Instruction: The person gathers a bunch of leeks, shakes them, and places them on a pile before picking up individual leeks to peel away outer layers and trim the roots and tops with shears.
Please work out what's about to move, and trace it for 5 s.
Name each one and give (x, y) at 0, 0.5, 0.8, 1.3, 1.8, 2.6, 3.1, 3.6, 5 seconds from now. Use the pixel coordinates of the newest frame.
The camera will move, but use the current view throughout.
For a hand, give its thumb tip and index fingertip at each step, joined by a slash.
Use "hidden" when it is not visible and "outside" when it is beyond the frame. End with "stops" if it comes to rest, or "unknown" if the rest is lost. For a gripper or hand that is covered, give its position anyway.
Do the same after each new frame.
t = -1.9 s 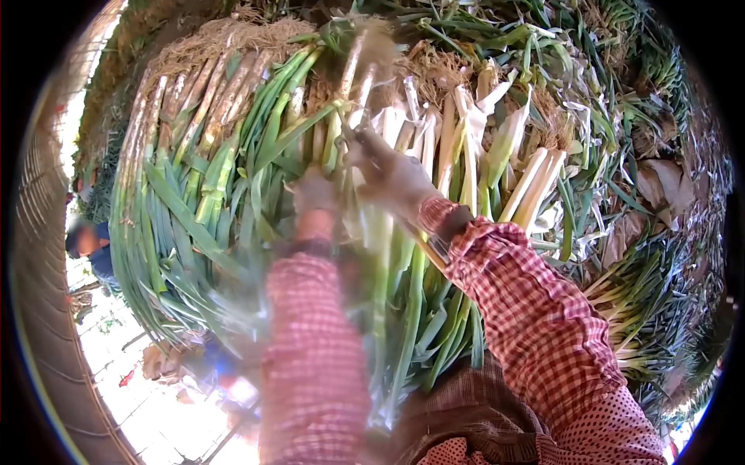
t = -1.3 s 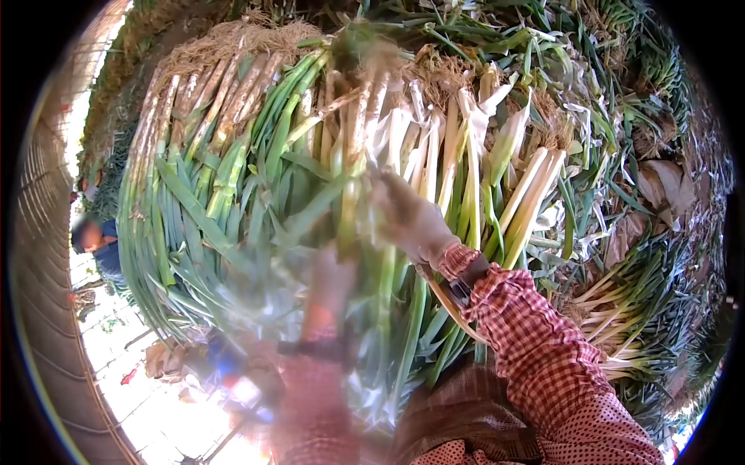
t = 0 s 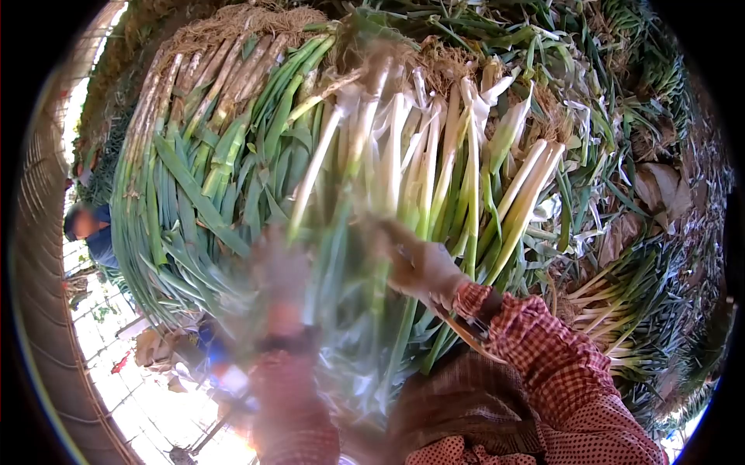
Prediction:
small trimming knife: (372, 230) (384, 262) (393, 275) (385, 232) (388, 290) (389, 152) (391, 148) (397, 236) (442, 170)
bunch of white-stemmed leeks: (317, 215) (320, 210) (328, 220) (326, 223) (324, 226) (327, 203) (332, 199) (331, 193) (376, 174)
left hand: (293, 238)/(284, 227) (337, 202)/(325, 202) (329, 221)/(319, 217) (355, 225)/(339, 221) (342, 237)/(349, 231) (343, 225)/(345, 220) (331, 219)/(345, 228) (343, 197)/(354, 199) (391, 178)/(358, 173)
right hand: (399, 271)/(394, 220) (402, 299)/(392, 246) (409, 317)/(406, 262) (402, 271)/(400, 224) (416, 334)/(405, 277) (393, 205)/(400, 148) (395, 196)/(401, 143) (420, 293)/(413, 215) (452, 216)/(459, 165)

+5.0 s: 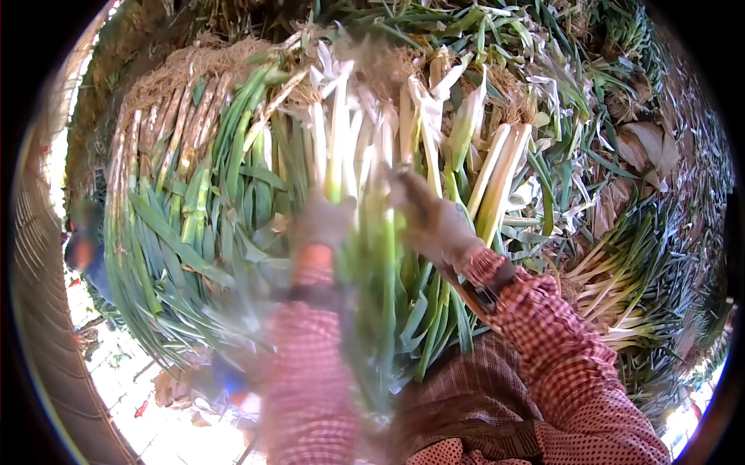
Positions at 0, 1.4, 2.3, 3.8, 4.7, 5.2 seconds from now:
small trimming knife: (393, 181) (433, 242) (439, 303) (448, 215) (443, 214) (447, 219)
bunch of white-stemmed leeks: (332, 198) (360, 218) (367, 241) (406, 224) stops
handful of loose leek leaves: hidden hidden hidden (296, 65) (252, 58) hidden
left hand: (347, 198)/(317, 198) (371, 219)/(337, 213) (343, 237)/(352, 237) (290, 82)/(260, 63) (265, 80)/(248, 74) (335, 143)/(340, 154)
right hand: (411, 228)/(412, 172) (450, 298)/(445, 233) (466, 347)/(459, 279) (478, 261)/(469, 210) (477, 262)/(466, 213) (471, 263)/(462, 211)

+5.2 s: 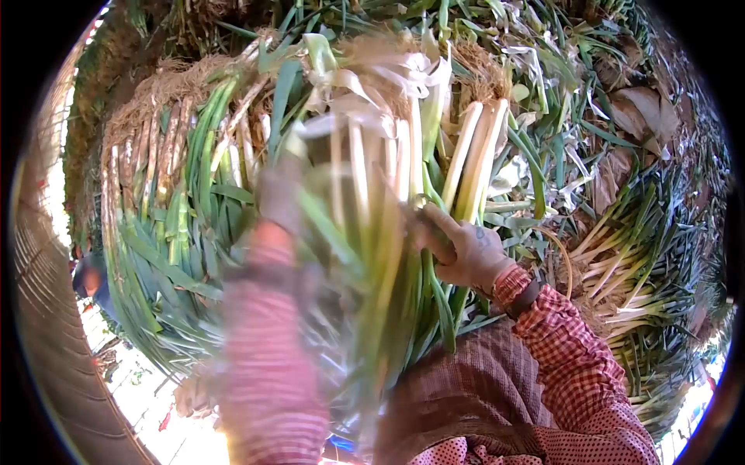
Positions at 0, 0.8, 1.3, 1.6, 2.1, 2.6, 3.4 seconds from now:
small trimming knife: (413, 216) (398, 206) (334, 152) (417, 193) (505, 204) (484, 219) (421, 204)
bunch of white-stemmed leeks: (368, 227) (368, 227) (368, 227) (364, 217) (393, 218) (414, 223) (404, 227)
long green leek leaves: hidden (299, 140) (221, 81) (262, 32) hidden hidden hidden
left hand: (291, 151)/(299, 161) (280, 108)/(247, 119) (193, 60)/(205, 60) (336, 177)/(307, 169) (419, 240)/(350, 206) (438, 255)/(390, 220) (368, 175)/(362, 172)
right hand: (443, 262)/(430, 206) (434, 250)/(420, 205) (356, 190)/(349, 150) (429, 235)/(418, 195) (486, 247)/(509, 196) (478, 279)/(485, 212) (458, 235)/(438, 199)

